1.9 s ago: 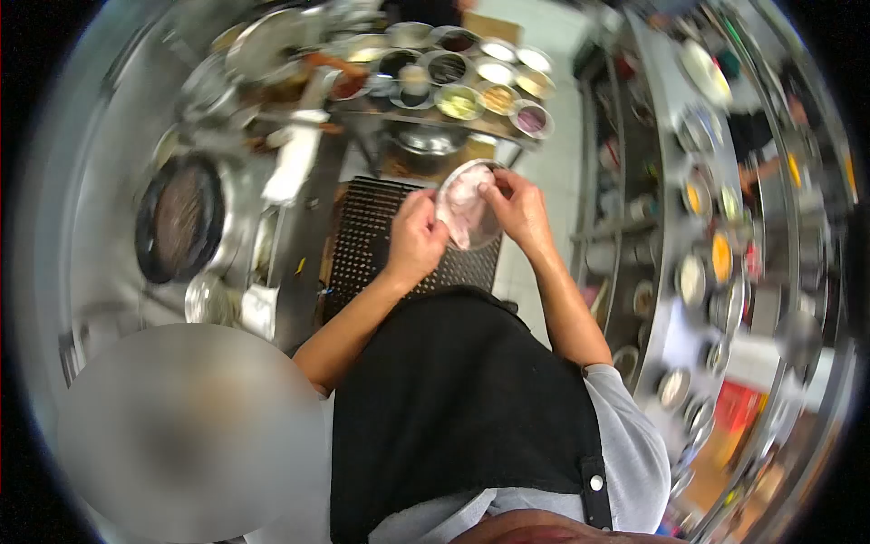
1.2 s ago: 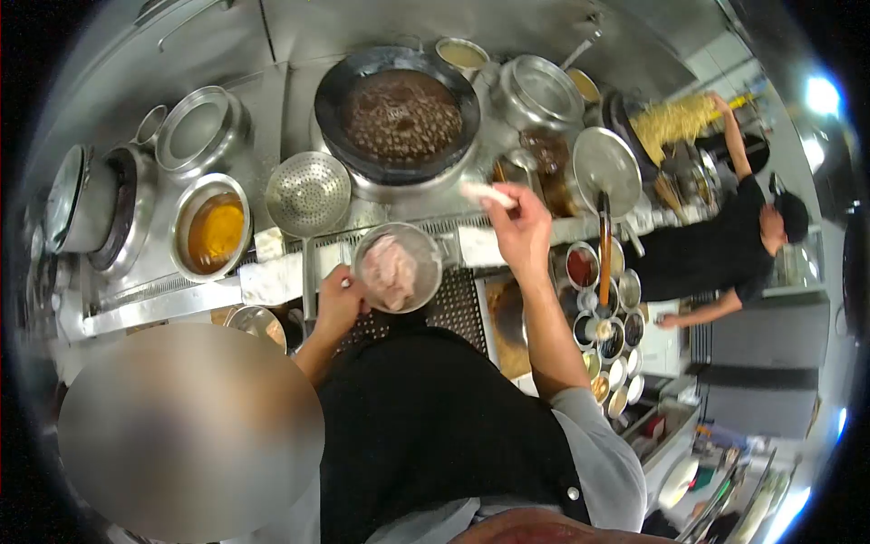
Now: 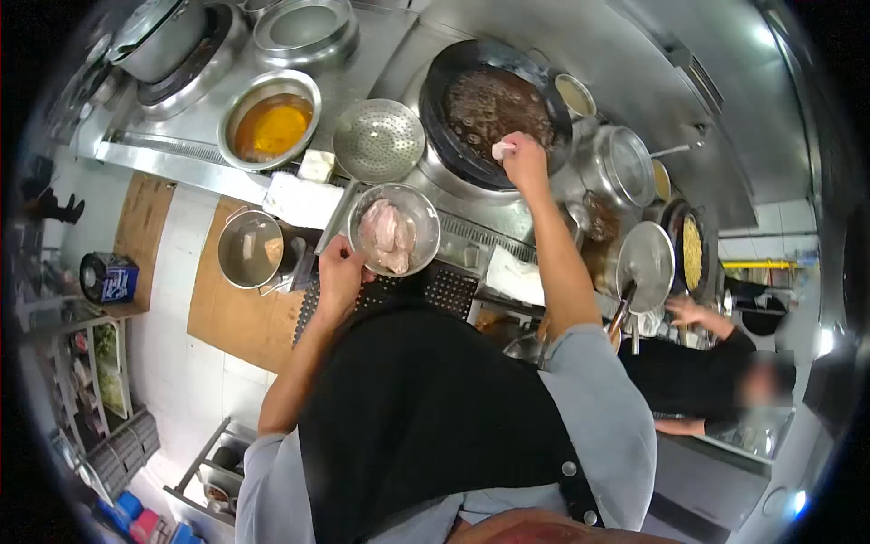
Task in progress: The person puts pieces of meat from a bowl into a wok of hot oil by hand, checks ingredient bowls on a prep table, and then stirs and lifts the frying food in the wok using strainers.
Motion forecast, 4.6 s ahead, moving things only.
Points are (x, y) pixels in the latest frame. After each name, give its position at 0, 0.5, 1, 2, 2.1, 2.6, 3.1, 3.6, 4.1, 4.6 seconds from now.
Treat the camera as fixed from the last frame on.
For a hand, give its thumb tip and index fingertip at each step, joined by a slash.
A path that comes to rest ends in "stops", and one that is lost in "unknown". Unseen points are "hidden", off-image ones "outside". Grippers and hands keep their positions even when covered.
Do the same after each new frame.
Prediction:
small steel meat bowl: (394, 230) (394, 186) (404, 178) (430, 202) (428, 204) (418, 199) (442, 202) (410, 189) (422, 194) (402, 191)
raw pink meat piece: hidden hidden hidden (423, 216) (449, 196) hidden hidden hidden hidden hidden
raw pink meat piece: hidden hidden hidden hidden hidden hidden (456, 213) (424, 194) (481, 172) hidden
left hand: (363, 247)/(357, 253) (364, 204)/(359, 209) (377, 194)/(370, 198) (397, 211)/(390, 212) (394, 214)/(385, 216) (385, 214)/(380, 216) (408, 213)/(405, 214) (379, 205)/(376, 205) (391, 207)/(383, 211) (374, 211)/(369, 214)
right hand: (507, 138)/(508, 128) (394, 242)/(391, 223) (436, 193)/(432, 191) (442, 220)/(433, 208) (461, 196)/(456, 186) (480, 143)/(475, 139) (491, 165)/(493, 163) (484, 111)/(480, 110) (492, 177)/(494, 162) (516, 102)/(516, 97)

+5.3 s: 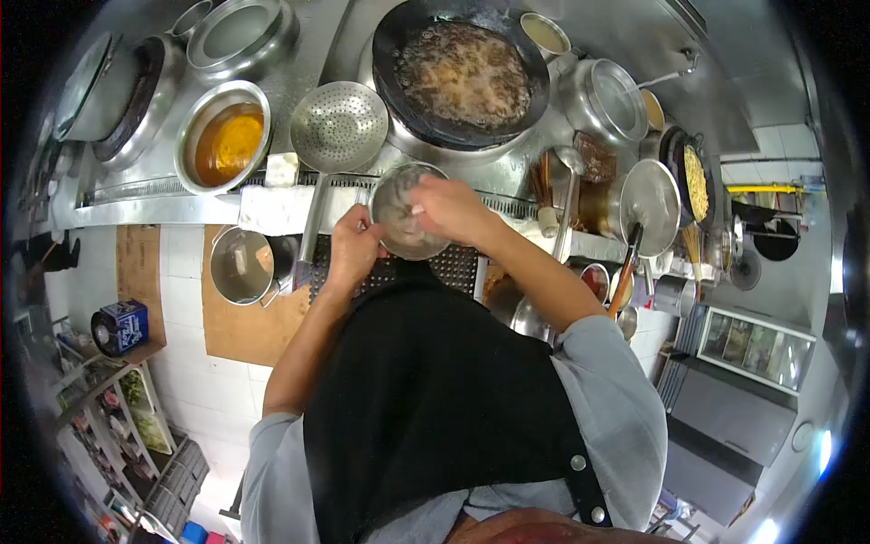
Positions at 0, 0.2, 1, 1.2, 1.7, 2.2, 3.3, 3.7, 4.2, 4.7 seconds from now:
small steel meat bowl: (411, 211) (362, 118) (372, 171) (390, 304) (471, 218) (326, 370) outside stops
raw pink meat piece: (415, 209) (433, 141) hidden hidden hidden hidden hidden hidden hidden hidden
raw pink meat piece: hidden (399, 188) (400, 193) (413, 236) (485, 127) hidden hidden hidden hidden hidden
left hand: (380, 226)/(372, 229) (360, 203)/(354, 207) (368, 209)/(362, 213) (381, 241)/(373, 244) (404, 201)/(396, 210) (323, 334)/(321, 339) (354, 541)/(355, 530) (306, 462)/(309, 459) (188, 421)/(190, 421) (96, 270)/(98, 267)
right hand: (424, 217)/(424, 206) (445, 138)/(444, 130) (410, 199)/(402, 191) (423, 241)/(428, 235) (500, 135)/(496, 130) (523, 43)/(520, 36) (130, 239)/(140, 240) (95, 191)/(90, 206) (142, 147)/(138, 155) (164, 70)/(176, 54)

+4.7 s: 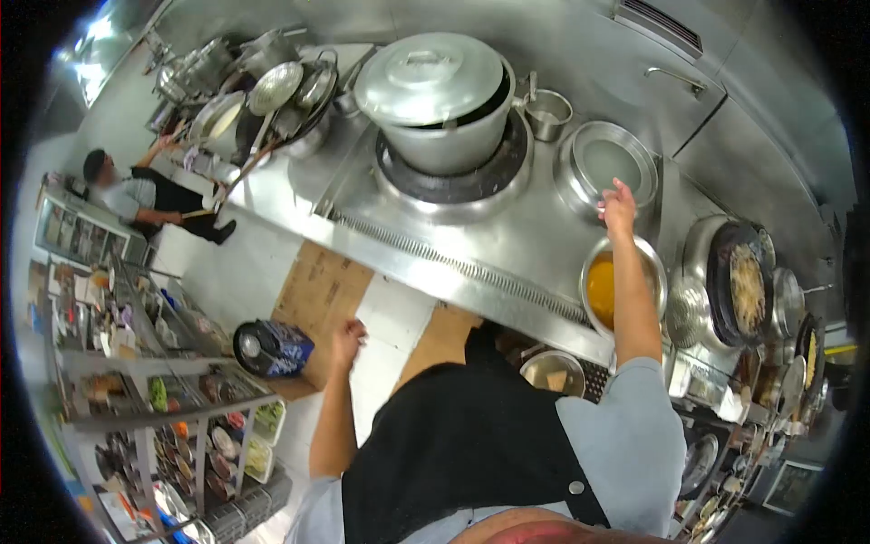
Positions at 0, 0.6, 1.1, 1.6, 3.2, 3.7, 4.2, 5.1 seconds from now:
left hand: (359, 323)/(360, 320) (481, 231)/(475, 222) (546, 225)/(539, 225) (552, 206)/(556, 214) (555, 428)/(555, 423) (583, 436)/(582, 430) (638, 428)/(633, 432) (759, 358)/(758, 353)
right hand: (605, 188)/(612, 177) (605, 177)/(612, 179) (503, 179)/(500, 179) (528, 195)/(529, 198) outside outside (661, 504)/(654, 507) (748, 438)/(745, 443)

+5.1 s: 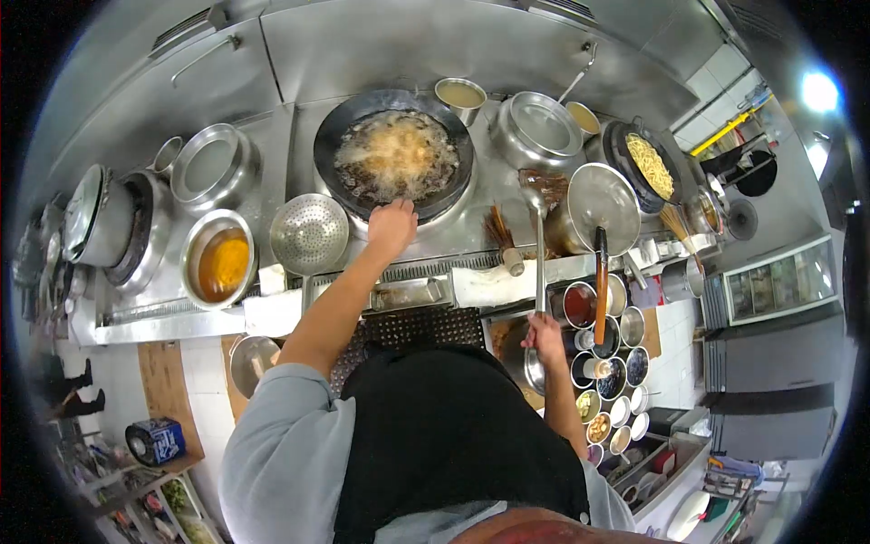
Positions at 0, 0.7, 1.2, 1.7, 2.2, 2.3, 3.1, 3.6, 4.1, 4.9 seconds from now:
perforated steel skimmer: (309, 234) (309, 234) (307, 237) (294, 220) (310, 126) (331, 124) (371, 146) (374, 135) (309, 146) (335, 254)
long steel ladle with wooden grip: (534, 199) (564, 126) (569, 97) (518, 192) (503, 139) (453, 121) (419, 145) (421, 145) (436, 163) (523, 218)
left hand: (415, 213)/(408, 209) (376, 227)/(364, 207) (309, 325)/(305, 325) (306, 307)/(307, 303) (302, 244)/(298, 223) (319, 226)/(314, 207) (366, 223)/(363, 217) (350, 237)/(347, 220) (302, 265)/(302, 248) (318, 360)/(324, 362)
right hand: (528, 312)/(530, 320) (543, 160)/(542, 163) (548, 140)/(548, 139) (524, 268)/(533, 252) (519, 247)/(531, 224) (505, 226)/(511, 206) (469, 217)/(464, 215) (467, 254)/(462, 241) (494, 300)/(504, 261) (536, 297)/(547, 274)

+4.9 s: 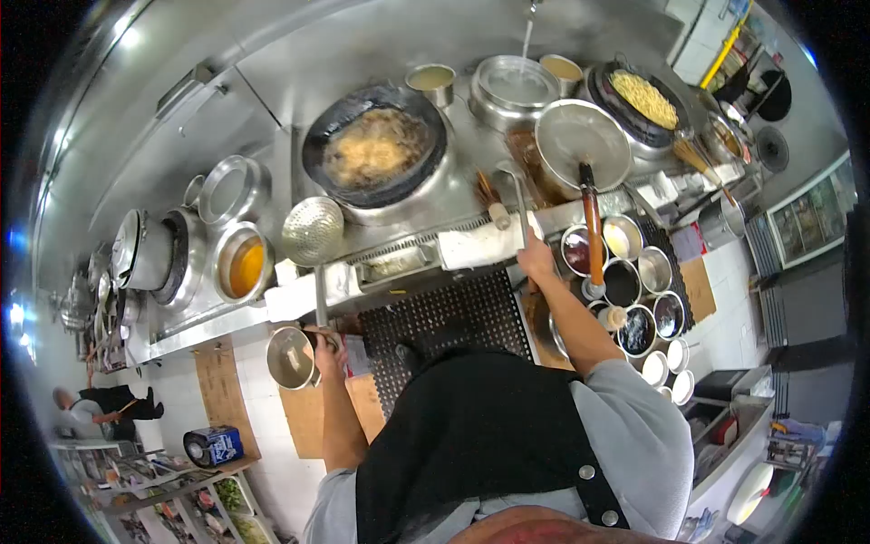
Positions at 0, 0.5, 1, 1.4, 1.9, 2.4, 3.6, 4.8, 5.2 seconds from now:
perforated steel skimmer: (313, 231) (314, 237) (292, 240) (258, 147) (345, 149) (383, 164) stops
mesh strainer with wooden handle: (583, 146) (583, 146) (583, 146) (583, 146) (583, 146) (583, 146) (394, 88) (450, 68) (498, 86)
left hand: (322, 333)/(332, 336) (357, 386)/(366, 388) (335, 300)/(336, 303) (303, 271)/(310, 258) (338, 399)/(335, 397) (386, 419)/(390, 423) (332, 394)/(334, 400) (375, 406)/(378, 406) (404, 432)/(404, 431)
right hand: (522, 245)/(531, 220) (502, 258)/(504, 245) (340, 299)/(355, 307) (298, 237)/(303, 236) (394, 184)/(395, 161) (436, 198)/(441, 173) (420, 139)/(424, 140) (491, 149)/(490, 142) (538, 163)/(534, 143)

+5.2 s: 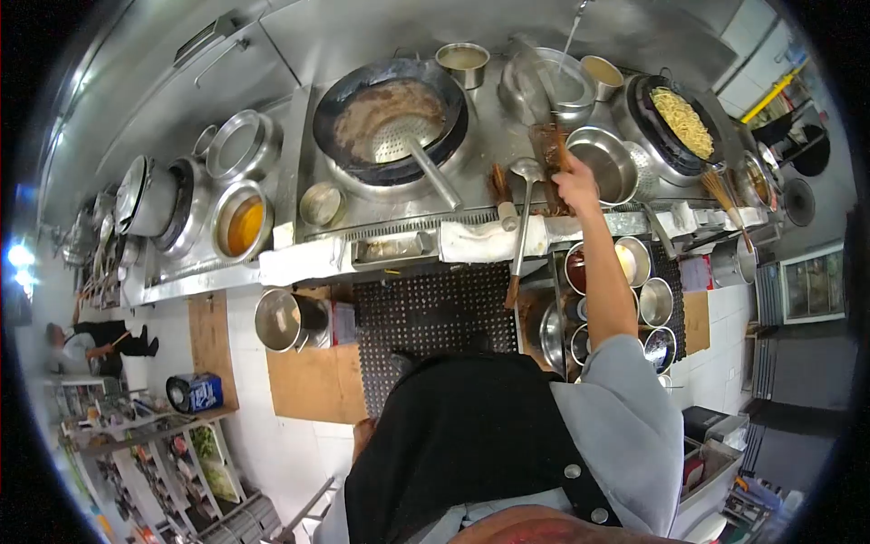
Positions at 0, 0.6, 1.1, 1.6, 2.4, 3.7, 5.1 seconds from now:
mesh strainer with wooden handle: (531, 79) (604, 160) hidden hidden (613, 152) stops
steel bowl of battered strips: hidden hidden outside outside (285, 376) (301, 164) (289, 212)
long white battered strip: hidden hidden hidden hidden (292, 363) (278, 101) hidden
left hand: (376, 412)/(377, 411) (336, 453)/(335, 452) outside outside (300, 391)/(300, 392) (305, 190)/(308, 190) (295, 232)/(296, 236)
right hand: (558, 172)/(558, 149) (567, 251)/(579, 240) (302, 454)/(289, 443) outside (296, 355)/(289, 349) (290, 80)/(287, 77) (305, 159)/(312, 157)

